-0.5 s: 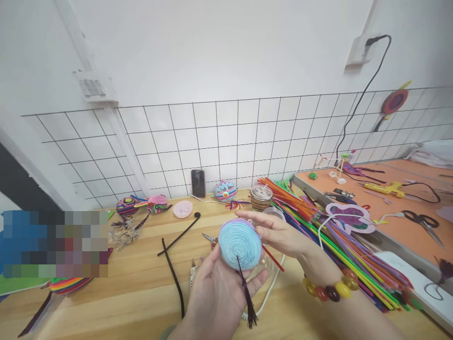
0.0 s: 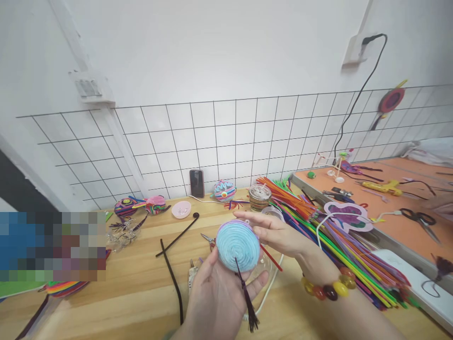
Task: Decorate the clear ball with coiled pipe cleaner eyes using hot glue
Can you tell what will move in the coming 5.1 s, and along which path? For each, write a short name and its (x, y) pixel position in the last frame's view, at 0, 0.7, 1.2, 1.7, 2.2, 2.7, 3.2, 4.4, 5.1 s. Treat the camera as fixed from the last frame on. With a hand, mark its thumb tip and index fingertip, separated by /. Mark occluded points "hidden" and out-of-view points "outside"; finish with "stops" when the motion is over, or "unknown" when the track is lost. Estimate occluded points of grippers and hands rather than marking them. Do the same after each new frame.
clear ball wrapped in blue and purple pipe cleaners: (238, 244) (243, 248) (247, 252) (247, 252) (242, 248) (238, 250) (233, 251) (159, 216) (175, 219)
white hot glue gun: (193, 278) (193, 278) (193, 278) (193, 278) (193, 278) (193, 278) (193, 278) (206, 299) (246, 239)
left hand: (219, 245)/(232, 229) (220, 249)/(233, 226) (222, 251)/(230, 223) (225, 250)/(234, 222) (220, 243)/(227, 218) (214, 235)/(230, 220) (219, 238)/(227, 223) (145, 211)/(153, 202) (163, 213)/(167, 202)
right hand: (251, 231)/(235, 215) (264, 243)/(242, 215) (272, 252)/(247, 216) (273, 257)/(249, 215) (268, 258)/(240, 220) (258, 259)/(237, 224) (254, 261)/(234, 219) (228, 302)/(208, 289) (239, 263)/(249, 285)

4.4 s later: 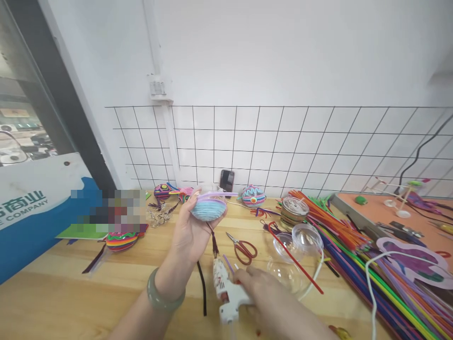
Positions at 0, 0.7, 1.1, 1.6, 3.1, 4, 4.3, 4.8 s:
clear ball wrapped in blue and purple pipe cleaners: (209, 203) (219, 210) (220, 211) (221, 211) (219, 210) (198, 199) (212, 206) (242, 225)
white hot glue gun: (229, 294) (291, 245) (289, 242) (290, 241) (291, 241) (229, 290) (229, 298) (243, 305)
left hand: (198, 196)/(205, 190) (211, 202)/(212, 193) (213, 203)/(215, 194) (214, 203)/(215, 193) (210, 201)/(213, 192) (189, 192)/(193, 187) (202, 198)/(204, 188) (234, 219)/(234, 204)
right hand: (253, 304)/(233, 285) (285, 267)/(291, 292) (281, 264)/(293, 289) (283, 262)/(285, 281) (284, 263)/(297, 289) (250, 298)/(235, 278) (245, 323)/(235, 292) (284, 248)/(278, 237)

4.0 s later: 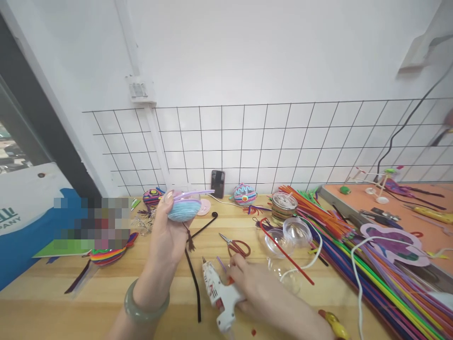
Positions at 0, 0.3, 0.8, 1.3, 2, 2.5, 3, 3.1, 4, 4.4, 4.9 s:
clear ball wrapped in blue and purple pipe cleaners: (183, 204) (199, 209) (231, 227) (236, 232) (240, 235) stops
white hot glue gun: (222, 294) (223, 301) (235, 307) stops
left hand: (173, 197)/(177, 192) (187, 203)/(190, 191) (222, 221)/(222, 205) (227, 224)/(227, 207) (228, 223)/(235, 212) (228, 223)/(242, 218) (228, 223)/(241, 218) (227, 224)/(239, 216) (232, 224)/(239, 214) (238, 231)/(238, 213) (244, 236)/(229, 209)
right hand: (243, 299)/(229, 280) (240, 325)/(229, 294) (271, 246)/(264, 235) (271, 252)/(255, 242) (267, 252)/(255, 242) (268, 253)/(254, 238) (263, 256)/(255, 239) (260, 258)/(256, 241) (254, 257)/(251, 245) (254, 257)/(250, 245) (253, 255)/(249, 242)

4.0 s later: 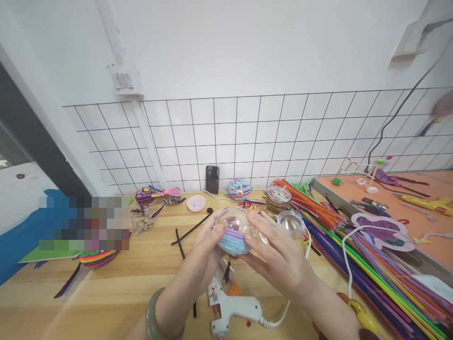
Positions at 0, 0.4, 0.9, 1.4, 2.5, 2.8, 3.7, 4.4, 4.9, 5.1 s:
clear ball wrapped in blue and purple pipe cleaners: (233, 231) (235, 231) (233, 230) (233, 229) (210, 212) (202, 209) (202, 208) (208, 213) stops
white hot glue gun: (227, 304) (227, 304) (227, 304) (227, 304) (227, 304) (221, 300) (271, 235) stops
left hand: (224, 221)/(232, 210) (230, 228)/(231, 209) (236, 233)/(222, 205) (231, 226)/(226, 206) (200, 206)/(209, 199) (191, 203)/(199, 196) (195, 202)/(202, 195) (202, 206)/(209, 199) stops
right hand: (247, 253)/(244, 242) (247, 252)/(243, 241) (247, 251)/(242, 238) (246, 249)/(240, 236) (250, 257)/(243, 261) (245, 311)/(234, 296) (266, 253)/(252, 252) (262, 249)/(253, 256) (262, 250)/(264, 265) (264, 250)/(272, 274)

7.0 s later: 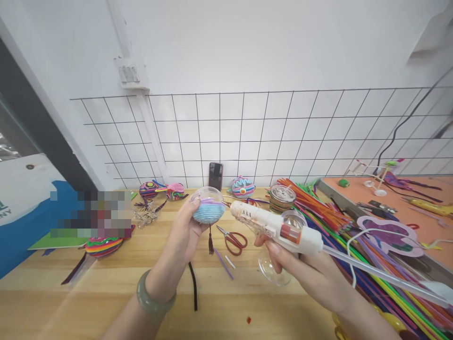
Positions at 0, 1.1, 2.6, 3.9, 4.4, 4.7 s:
clear ball wrapped in blue and purple pipe cleaners: (208, 206) (222, 214) (238, 238) (241, 242) stops
white hot glue gun: (279, 230) (232, 304) stops
left hand: (200, 199)/(208, 191) (214, 208)/(220, 199) (235, 227)/(241, 217) (239, 228)/(249, 222) (237, 225)/(249, 221) (230, 219)/(246, 219)
right hand: (268, 244)/(261, 252) (247, 258)/(241, 255) (248, 259)/(242, 237) (251, 266)/(247, 247) stops

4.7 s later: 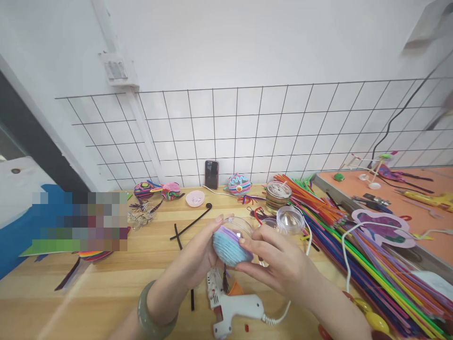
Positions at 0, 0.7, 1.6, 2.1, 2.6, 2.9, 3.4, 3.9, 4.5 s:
clear ball wrapped in blue and purple pipe cleaners: (234, 242) (233, 242) (235, 242) (232, 240) (233, 240) (232, 240) (232, 242) (232, 242) (201, 211)
left hand: (224, 218)/(240, 218) (221, 217)/(238, 218) (217, 217)/(231, 209) (232, 237)/(234, 219) (233, 236)/(232, 212) (233, 235)/(230, 213) (233, 238)/(232, 214) (232, 237)/(233, 215) (195, 207)/(201, 192)
right hand: (245, 265)/(240, 247) (244, 267)/(242, 249) (249, 266)/(247, 251) (246, 263)/(242, 249) (244, 261)/(238, 248) (243, 260)/(236, 247) (242, 261)/(238, 249) (241, 267)/(244, 253) (242, 254)/(239, 254)

